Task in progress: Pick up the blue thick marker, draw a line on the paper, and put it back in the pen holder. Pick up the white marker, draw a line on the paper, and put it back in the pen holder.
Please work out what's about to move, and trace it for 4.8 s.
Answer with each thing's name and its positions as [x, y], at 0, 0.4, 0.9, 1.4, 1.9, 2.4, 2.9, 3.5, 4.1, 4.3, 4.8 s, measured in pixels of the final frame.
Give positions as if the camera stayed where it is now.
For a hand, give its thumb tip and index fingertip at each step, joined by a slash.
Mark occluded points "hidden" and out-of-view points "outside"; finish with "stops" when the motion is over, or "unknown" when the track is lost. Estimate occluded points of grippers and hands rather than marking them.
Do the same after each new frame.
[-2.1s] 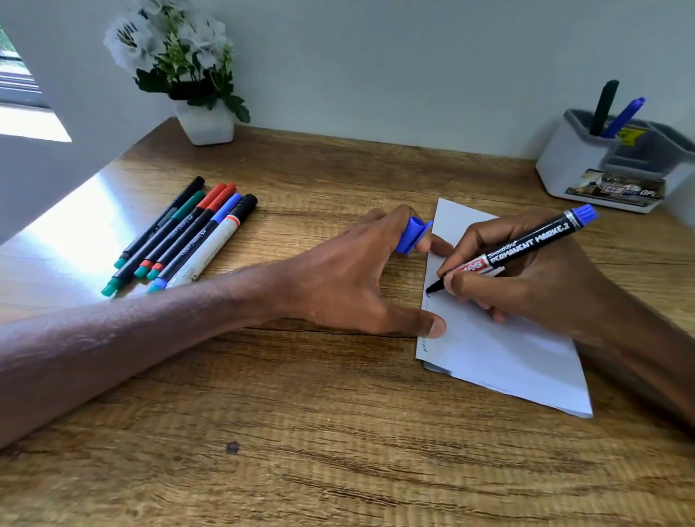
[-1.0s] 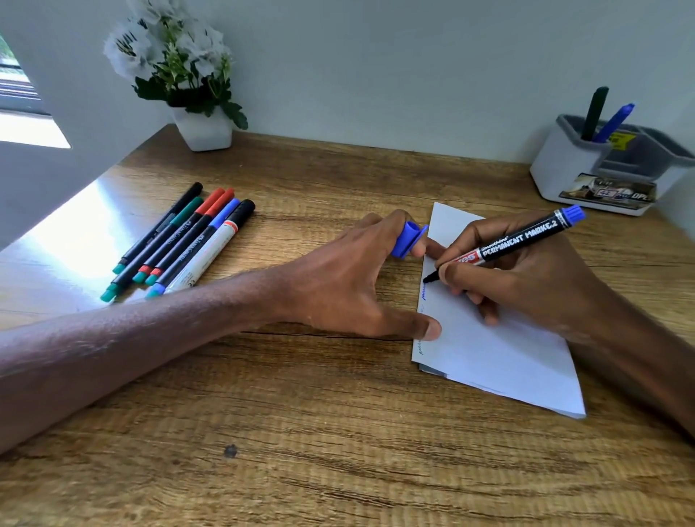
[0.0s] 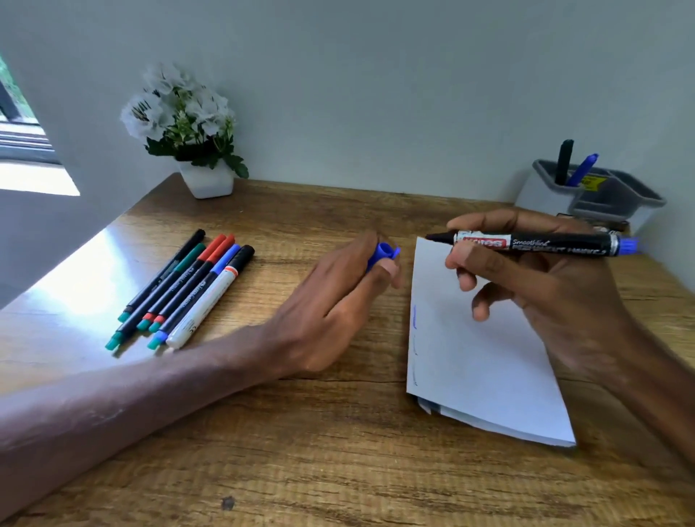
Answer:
thick blue permanent marker: [532, 242] [513, 260] [489, 258] [491, 262] [494, 231] [559, 186] [664, 82] [582, 163] stops
thick blue marker cap: [382, 255] [397, 268] [397, 266] [407, 275] [417, 239] [560, 149] outside [586, 154] stops
left hand: [391, 259]/[393, 282] [405, 274]/[410, 278] [411, 273]/[415, 250] [417, 281]/[430, 262] [445, 249]/[446, 238] [551, 161]/[524, 178] [469, 236]/[445, 249] [467, 235]/[439, 249] [460, 213]/[433, 237] [385, 218]/[379, 231] [228, 197]/[237, 207]
right hand: [471, 253]/[456, 225] [467, 255]/[437, 246] [453, 264]/[444, 253] [457, 273]/[451, 257] [485, 245]/[475, 220] [551, 188]/[557, 156] [691, 56]/outside [609, 132]/[585, 134] [522, 150]/[497, 142] [414, 218]/[397, 220] [268, 281]/[233, 270]

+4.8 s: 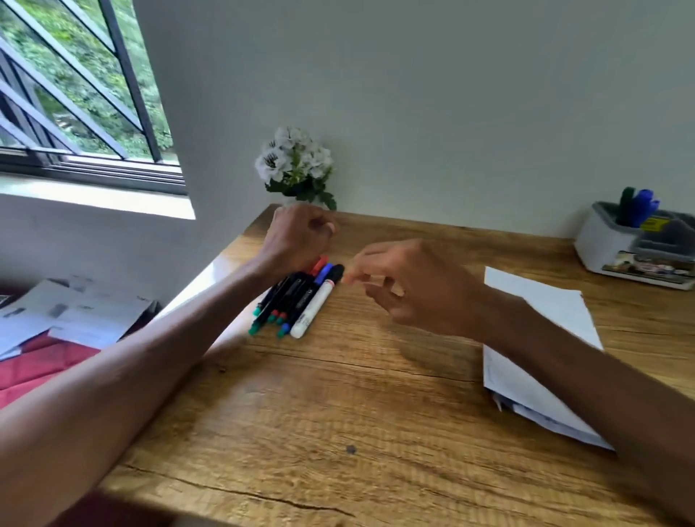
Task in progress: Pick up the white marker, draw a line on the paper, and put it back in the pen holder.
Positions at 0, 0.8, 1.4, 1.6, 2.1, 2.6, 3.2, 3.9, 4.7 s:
white whiteboard marker: [316, 302] [339, 308] [472, 249] [517, 255] [517, 297] [516, 309] [517, 305] [586, 225] [551, 302]
black marker cap: [335, 274] [392, 275] [439, 275] [465, 266] [475, 292] [479, 294] [477, 291] [458, 276] [464, 285]
left hand: [328, 225]/[332, 233] [337, 239]/[342, 241] [426, 271]/[441, 271] [466, 270]/[465, 276] [484, 293]/[477, 273] [480, 300]/[471, 280] [465, 307]/[468, 279] [496, 332]/[491, 271] [493, 371]/[476, 300]
right hand: [368, 291]/[342, 281] [349, 307]/[331, 295] [476, 263]/[469, 244] [527, 271]/[519, 248] [492, 296]/[477, 288] [493, 299]/[477, 289] [492, 292]/[471, 270] [552, 257]/[528, 231] [507, 312]/[496, 307]

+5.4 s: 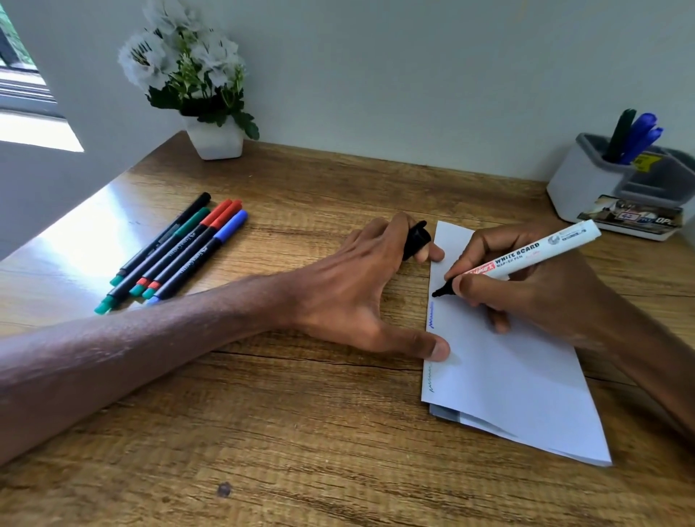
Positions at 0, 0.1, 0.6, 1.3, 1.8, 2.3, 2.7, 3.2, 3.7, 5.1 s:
white whiteboard marker: [518, 259] [517, 260] [515, 259] [515, 256] [513, 252] [512, 249] [543, 225] [547, 222] [521, 232] [653, 124]
black marker cap: [416, 239] [416, 239] [416, 240] [417, 241] [416, 241] [417, 241] [411, 227] [414, 228] [424, 247] [665, 78]
left hand: [441, 348]/[427, 258] [443, 347]/[430, 254] [440, 346]/[432, 251] [444, 348]/[430, 256] [445, 351]/[433, 256] [446, 347]/[432, 255] [452, 294]/[438, 244] [423, 235]/[420, 238] [438, 252]/[441, 234] [531, 149]/[505, 163]
right hand: [454, 281]/[458, 282] [451, 283]/[456, 285] [451, 280]/[456, 283] [452, 273]/[458, 275] [452, 267]/[455, 272] [452, 263]/[455, 266] [483, 231]/[477, 221] [501, 210]/[480, 201] [482, 228]/[472, 234] [645, 123]/[662, 88]

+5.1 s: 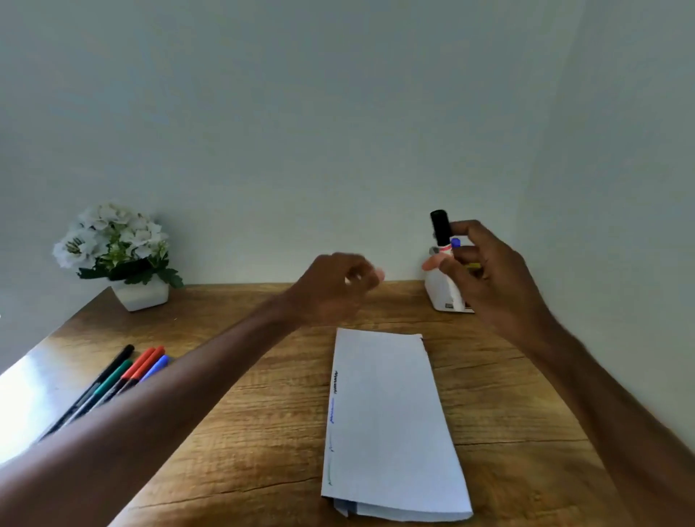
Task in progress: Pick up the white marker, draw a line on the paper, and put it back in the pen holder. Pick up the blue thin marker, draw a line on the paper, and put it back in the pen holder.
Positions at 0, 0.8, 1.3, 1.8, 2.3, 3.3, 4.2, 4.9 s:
white whiteboard marker: [445, 252] [458, 232] [446, 252] stops
black marker cap: [440, 227] [462, 219] [446, 249] stops
thin blue marker: [147, 375] [147, 375] [147, 375] [147, 375] [147, 375] [187, 406] [365, 289] [365, 344]
thin blue marker cap: [155, 367] [155, 367] [155, 367] [155, 367] [155, 367] hidden [335, 322] [336, 342]
left hand: [383, 273]/[375, 281] [367, 307]/[354, 307] [371, 307]/[354, 309] [357, 314]/[346, 324] [226, 314]/[231, 317] [148, 378]/[138, 344] [324, 332]/[341, 327] [330, 348]/[330, 339]
right hand: [436, 255]/[439, 233] [465, 215]/[454, 208] [466, 222]/[455, 218] [367, 268]/[350, 258] [226, 407]/[208, 398] [195, 397]/[171, 401] [360, 309]/[354, 290] [339, 353]/[329, 339]

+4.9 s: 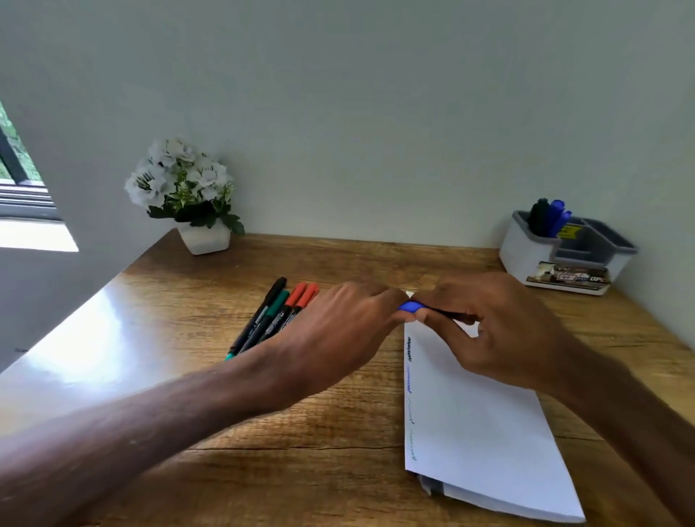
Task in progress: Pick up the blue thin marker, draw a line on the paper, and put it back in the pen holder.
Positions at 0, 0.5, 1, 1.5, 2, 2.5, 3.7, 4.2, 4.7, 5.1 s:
thin blue marker: [445, 313] [454, 306] [484, 229] [485, 304] [487, 311] [475, 305] [474, 306] [472, 304] stops
thin blue marker cap: [410, 308] [406, 303] [385, 292] [388, 321] stops
left hand: [408, 313]/[405, 303] [395, 307]/[404, 292] [422, 328]/[394, 321] [432, 383]/[410, 316] [431, 379]/[416, 313] [427, 376]/[414, 325] [427, 376]/[409, 326] [425, 377]/[406, 325] stops
right hand: [418, 319]/[405, 303] [420, 301]/[406, 296] [466, 278]/[441, 265] [440, 297]/[424, 305] [434, 328]/[429, 329] [423, 323]/[421, 330] [424, 322]/[419, 328] [424, 321]/[418, 326] [423, 320]/[417, 324] [425, 315]/[419, 318]

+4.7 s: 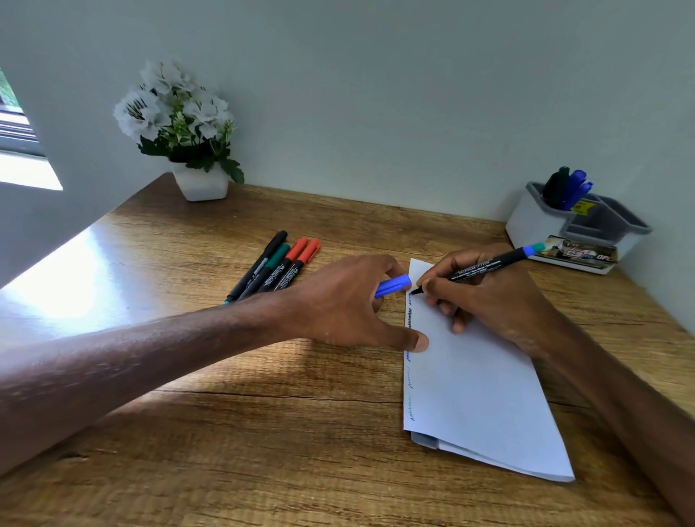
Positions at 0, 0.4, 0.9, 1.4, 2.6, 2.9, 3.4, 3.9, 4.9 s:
thin blue marker: [479, 269] [481, 266] [513, 238] [514, 243] [490, 241] [472, 234] [606, 187] outside hidden
thin blue marker cap: [392, 286] [391, 287] [385, 267] [400, 252] [417, 249] [432, 213] [637, 152] outside hidden
left hand: [429, 339]/[408, 282] [428, 338]/[407, 283] [429, 287]/[403, 283] [392, 257]/[386, 289] [430, 244]/[436, 271] [456, 221]/[455, 223] [495, 242]/[474, 246] [488, 256]/[465, 255] [475, 259]/[461, 266]
right hand: [428, 283]/[422, 286] [430, 278]/[424, 281] [458, 237]/[450, 229] [473, 235]/[447, 234] [462, 244]/[455, 237] [470, 246]/[467, 225] [601, 181]/[637, 139] outside [674, 189]/[676, 171]

